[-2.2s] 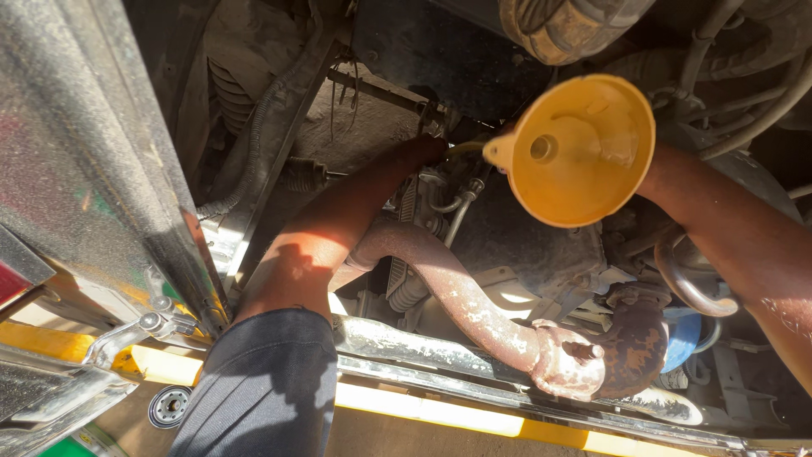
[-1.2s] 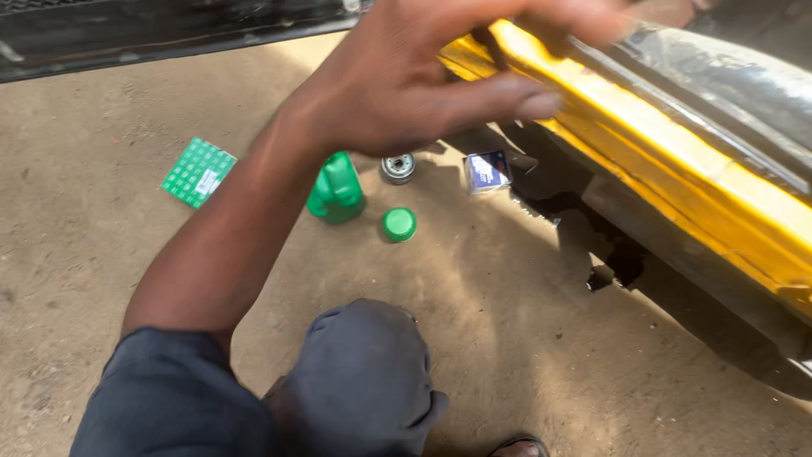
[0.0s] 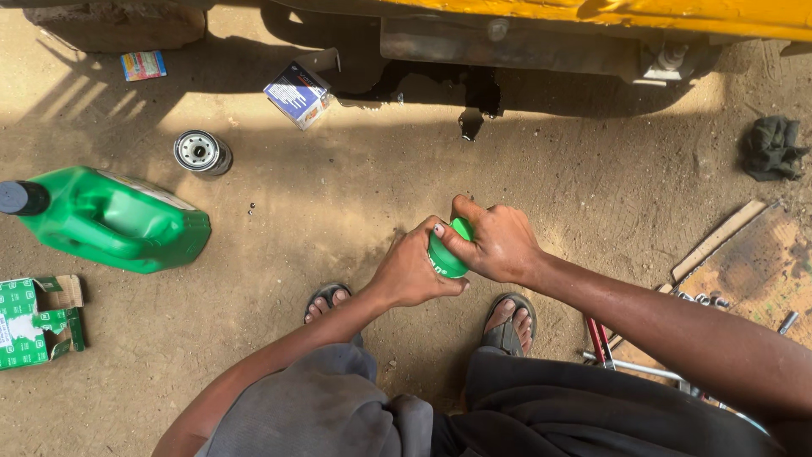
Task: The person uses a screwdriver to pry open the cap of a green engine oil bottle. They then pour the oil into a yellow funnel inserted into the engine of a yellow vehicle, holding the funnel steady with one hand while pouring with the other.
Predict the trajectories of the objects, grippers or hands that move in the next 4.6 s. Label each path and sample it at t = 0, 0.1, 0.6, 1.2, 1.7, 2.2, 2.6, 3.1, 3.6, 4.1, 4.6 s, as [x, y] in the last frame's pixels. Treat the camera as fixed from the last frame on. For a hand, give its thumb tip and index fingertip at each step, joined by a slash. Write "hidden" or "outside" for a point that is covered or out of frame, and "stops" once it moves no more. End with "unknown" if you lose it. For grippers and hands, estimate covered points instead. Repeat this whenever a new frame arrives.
small green oil bottle: [448, 251] [442, 302] [435, 270] [437, 261] [433, 255] [406, 223] [395, 215] [390, 208] stops
green bottle cap: [462, 230] [458, 263] [455, 255] [452, 250] [477, 227] [686, 318] [671, 350] stops
red-handled screwdriver: hidden hidden hidden hidden hidden [760, 345] [760, 345] [742, 359] outside [712, 347] [503, 311]
silver foil seal: hidden hidden hidden hidden [452, 247] [413, 221] [391, 216] stops
left hand: [463, 294]/[455, 245] [455, 326]/[474, 286] [444, 304]/[452, 259] [445, 295]/[444, 241] [437, 290]/[440, 242] [425, 249]/[419, 204] [401, 242]/[395, 196] [381, 238]/[375, 191] [384, 232]/[382, 205] [483, 249]/[491, 234] [448, 235]/[448, 234]
right hand: [438, 240]/[456, 231] [440, 261]/[444, 247] [453, 275]/[440, 241] [470, 275]/[441, 254] [495, 241]/[471, 243] [681, 316]/[702, 296] [741, 359]/[769, 354] [752, 397]/[760, 394] outside [764, 311]/[748, 288] [459, 256]/[454, 256]

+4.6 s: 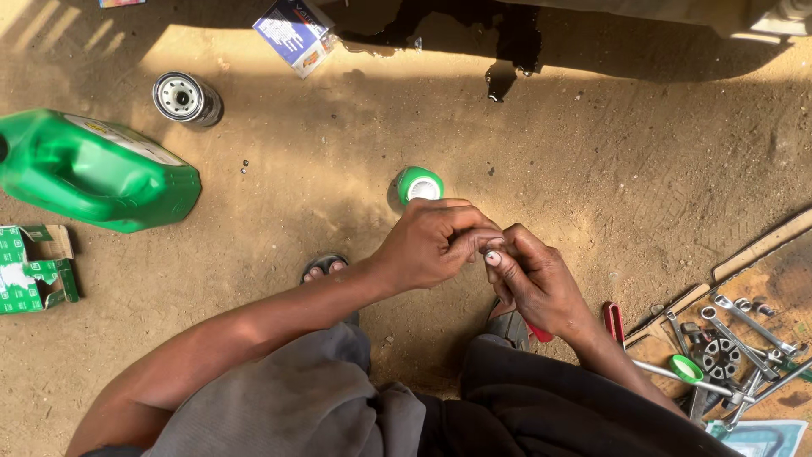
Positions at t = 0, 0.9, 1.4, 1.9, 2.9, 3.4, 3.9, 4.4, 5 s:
small green oil bottle: [419, 187] [449, 188] [451, 190] [447, 191] [428, 171] [429, 170] [433, 169] [437, 173] [437, 175]
red-handled screwdriver: [533, 324] [553, 192] [555, 180] [563, 199] hidden hidden hidden hidden [647, 332]
silver foil seal: [424, 190] [455, 182] [459, 185] [451, 191] [428, 169] [428, 170] [431, 168] [434, 169] [487, 164]
left hand: [489, 238]/[488, 236] [453, 209]/[450, 177] [455, 213]/[456, 179] [454, 203]/[454, 174] [450, 194]/[438, 155] [452, 187]/[435, 145] [446, 184]/[441, 146] [447, 188]/[445, 154] [453, 194]/[447, 152]
right hand: [494, 259]/[487, 257] [478, 180]/[458, 163] [475, 187]/[459, 173] [471, 195]/[481, 197] [715, 313]/[726, 309] [448, 183]/[456, 167] [422, 178]/[433, 175] [423, 182]/[431, 179] [486, 160]/[487, 162]

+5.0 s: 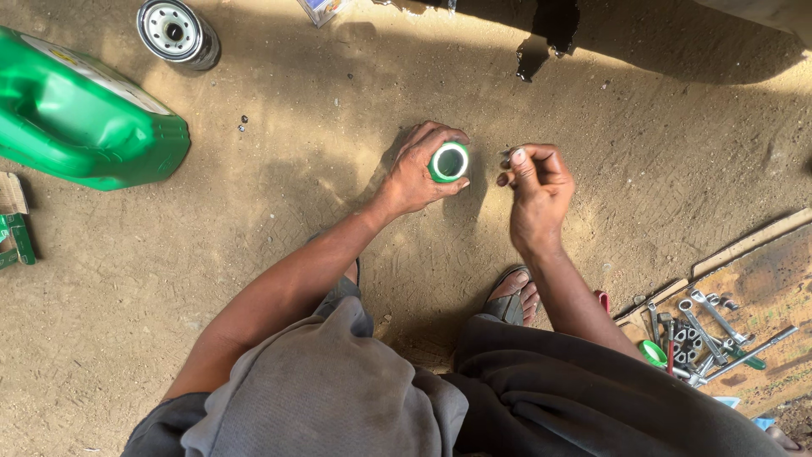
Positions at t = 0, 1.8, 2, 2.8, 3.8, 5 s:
small green oil bottle: [448, 163] [646, 168] [714, 207] outside hidden hidden
silver foil seal: [507, 157] [559, 157] stops
left hand: [466, 187]/[465, 140] [629, 264]/outside [680, 303]/outside unknown

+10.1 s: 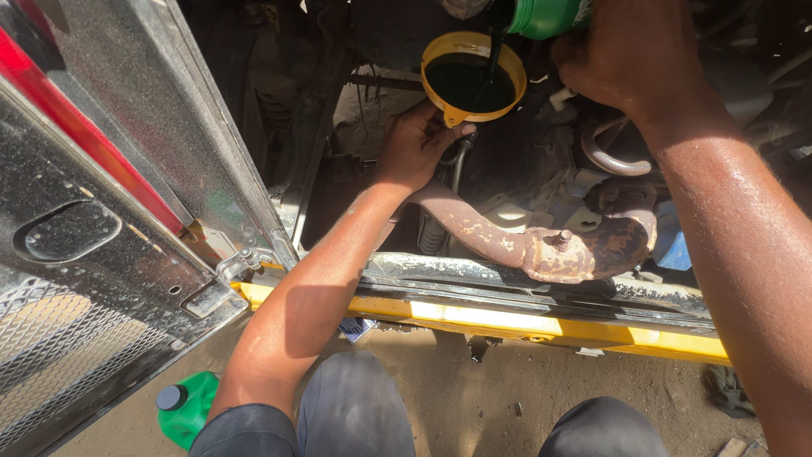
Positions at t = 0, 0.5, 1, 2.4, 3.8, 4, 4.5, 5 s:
yellow funnel: [473, 77] [481, 76] [481, 75] [493, 59] [483, 62] stops
small green oil bottle: [549, 15] [558, 6] outside [561, 1] outside outside outside outside
left hand: [472, 129]/[465, 110] [478, 130]/[469, 113] [485, 127]/[473, 113] [498, 113]/[473, 101] stops

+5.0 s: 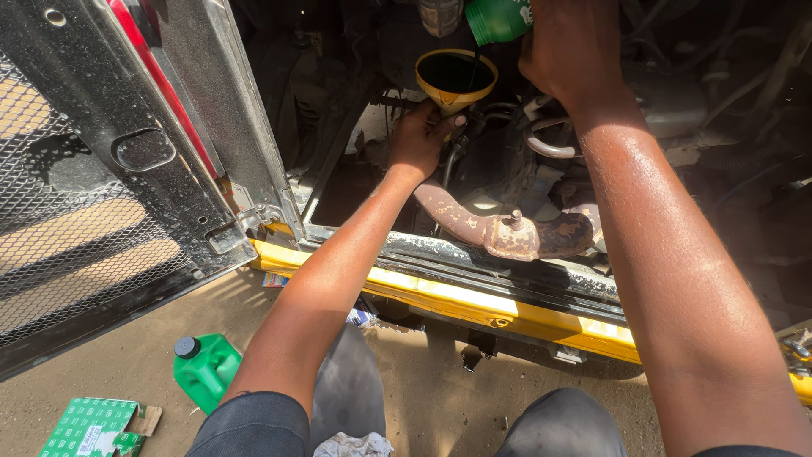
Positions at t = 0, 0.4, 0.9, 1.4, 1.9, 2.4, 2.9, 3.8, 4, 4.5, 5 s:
small green oil bottle: [500, 19] [499, 14] [503, 3] [497, 8] [494, 12] [495, 13] [496, 15] [498, 17] stops
right hand: [548, 34]/[534, 6] [545, 24]/[534, 4] [547, 19]/outside [548, 17]/outside [545, 12]/outside [547, 18]/outside [546, 13]/outside [546, 18]/[526, 3] [549, 17]/[525, 2] [551, 25]/[526, 5] [554, 22]/[531, 10]

